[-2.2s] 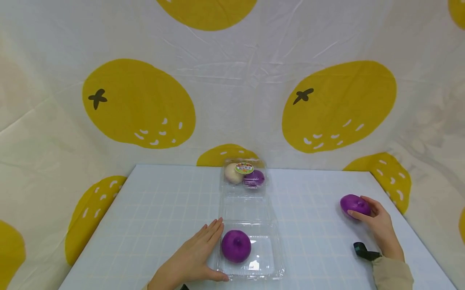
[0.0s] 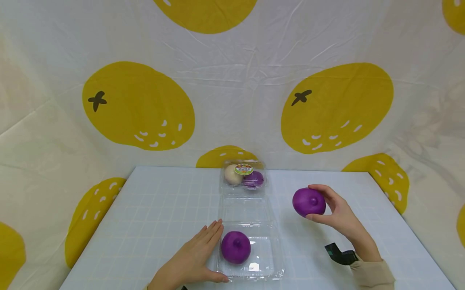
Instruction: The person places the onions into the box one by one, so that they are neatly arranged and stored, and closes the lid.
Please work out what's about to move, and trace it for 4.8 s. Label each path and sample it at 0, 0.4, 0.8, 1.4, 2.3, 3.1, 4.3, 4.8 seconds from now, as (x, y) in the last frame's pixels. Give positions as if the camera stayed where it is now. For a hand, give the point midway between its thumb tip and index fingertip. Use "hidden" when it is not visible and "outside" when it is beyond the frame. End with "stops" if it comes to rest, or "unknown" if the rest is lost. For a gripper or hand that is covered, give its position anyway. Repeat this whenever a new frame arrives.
purple onion: (309, 202) (295, 209) (281, 220) (267, 241) (263, 254) (263, 257) stops
right hand: (309, 202) (295, 210) (279, 222) (263, 244) (258, 258) (257, 259) (280, 203) (273, 211)

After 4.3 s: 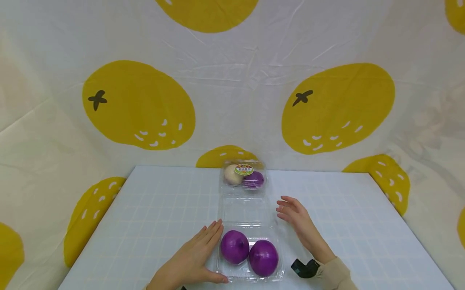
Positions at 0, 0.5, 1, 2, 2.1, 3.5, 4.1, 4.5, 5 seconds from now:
right hand: (280, 203) (273, 212) (271, 214) (272, 215) (272, 215) (271, 210) (273, 190) (275, 180) (277, 190)

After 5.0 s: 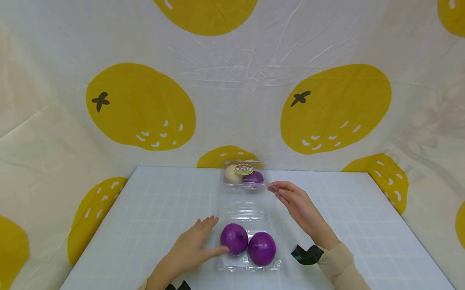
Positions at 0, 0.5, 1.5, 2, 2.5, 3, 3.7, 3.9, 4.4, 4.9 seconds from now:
purple onion: (262, 249) (262, 249) (262, 249) (262, 249) (262, 249) (262, 249) (262, 249) (259, 244) (260, 240) (258, 232)
clear plastic clamshell box: (248, 234) (248, 237) (247, 242) (248, 243) (248, 244) (248, 243) (248, 243) (248, 242) (247, 236) (246, 227)
purple onion: (234, 239) (234, 239) (234, 239) (234, 239) (234, 239) (234, 239) (234, 239) (232, 236) (233, 232) (233, 223)
left hand: (221, 236) (213, 219) (214, 249) (213, 265) (221, 279) (226, 277) (225, 275) (225, 274) (226, 268) (227, 255)
right hand: (276, 189) (278, 207) (282, 240) (281, 247) (278, 270) (279, 272) (279, 274) (278, 273) (276, 266) (275, 253)

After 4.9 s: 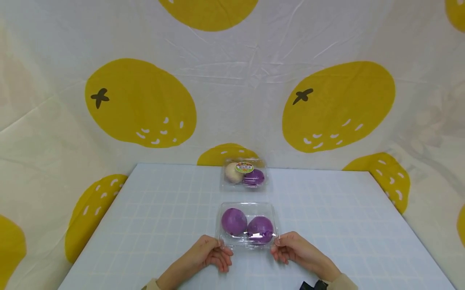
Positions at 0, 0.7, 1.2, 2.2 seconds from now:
purple onion: (260, 230) (259, 217) stops
clear plastic clamshell box: (247, 226) (247, 213) stops
purple onion: (234, 222) (234, 209) stops
left hand: (227, 254) (228, 237) stops
right hand: (276, 252) (272, 234) stops

